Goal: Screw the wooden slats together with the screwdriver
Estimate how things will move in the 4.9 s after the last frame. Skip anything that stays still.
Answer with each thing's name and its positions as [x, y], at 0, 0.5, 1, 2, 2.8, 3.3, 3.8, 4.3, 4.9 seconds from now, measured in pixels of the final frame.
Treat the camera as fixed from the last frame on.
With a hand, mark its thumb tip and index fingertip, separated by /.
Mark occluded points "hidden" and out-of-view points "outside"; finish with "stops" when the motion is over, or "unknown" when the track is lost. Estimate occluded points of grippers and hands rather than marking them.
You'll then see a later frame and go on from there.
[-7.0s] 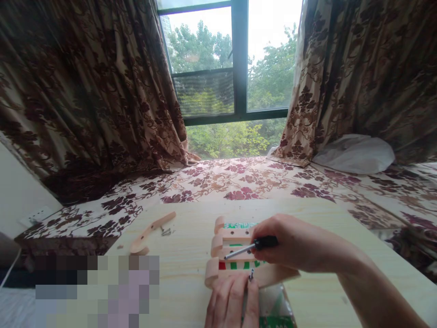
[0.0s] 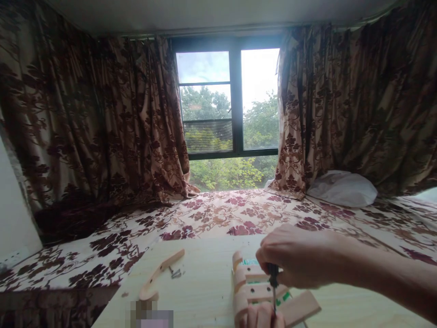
right hand: [283, 275]/[272, 278] [287, 274]/[282, 283] [285, 276]/[283, 282] [283, 278]/[280, 273] [287, 279]/[283, 278] [283, 277]/[278, 274] [280, 282]/[277, 274] [284, 276]/[272, 266] [286, 267]/[276, 270]

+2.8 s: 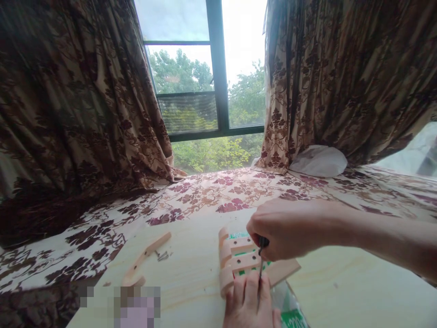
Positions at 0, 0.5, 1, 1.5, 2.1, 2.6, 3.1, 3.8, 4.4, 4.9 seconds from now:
right hand: [271, 249]/[267, 248] [267, 248]/[262, 245] [264, 253]/[261, 245] [268, 247]/[257, 239] [270, 238]/[260, 242] [269, 244]/[262, 246] [268, 244]/[264, 247] [265, 243]/[260, 243] [257, 244]/[258, 240] [262, 248]/[253, 241]

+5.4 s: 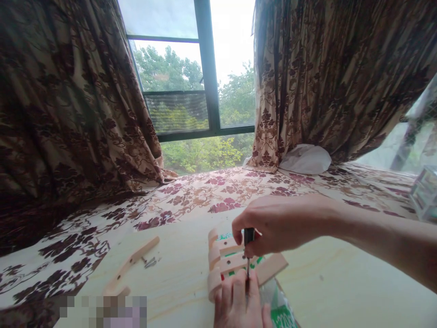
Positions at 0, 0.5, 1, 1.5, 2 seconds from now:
left hand: [260, 302]/[254, 273] [257, 301]/[253, 274] [254, 299]/[252, 271] [251, 297]/[251, 272] [255, 298]/[252, 271]
right hand: [251, 250]/[245, 248] [261, 249]/[247, 250] [259, 246]/[244, 245] [256, 246]/[244, 247] [256, 248]/[251, 246]

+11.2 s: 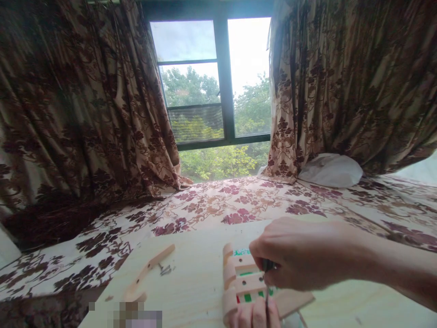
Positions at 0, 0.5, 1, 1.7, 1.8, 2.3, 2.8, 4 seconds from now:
right hand: [278, 272]/[277, 275] [269, 273]/[272, 270] [271, 268]/[274, 265] [278, 264]/[276, 271] [273, 264]/[278, 269] [281, 266]/[275, 273] [281, 268]/[278, 277] [282, 268]/[273, 275]

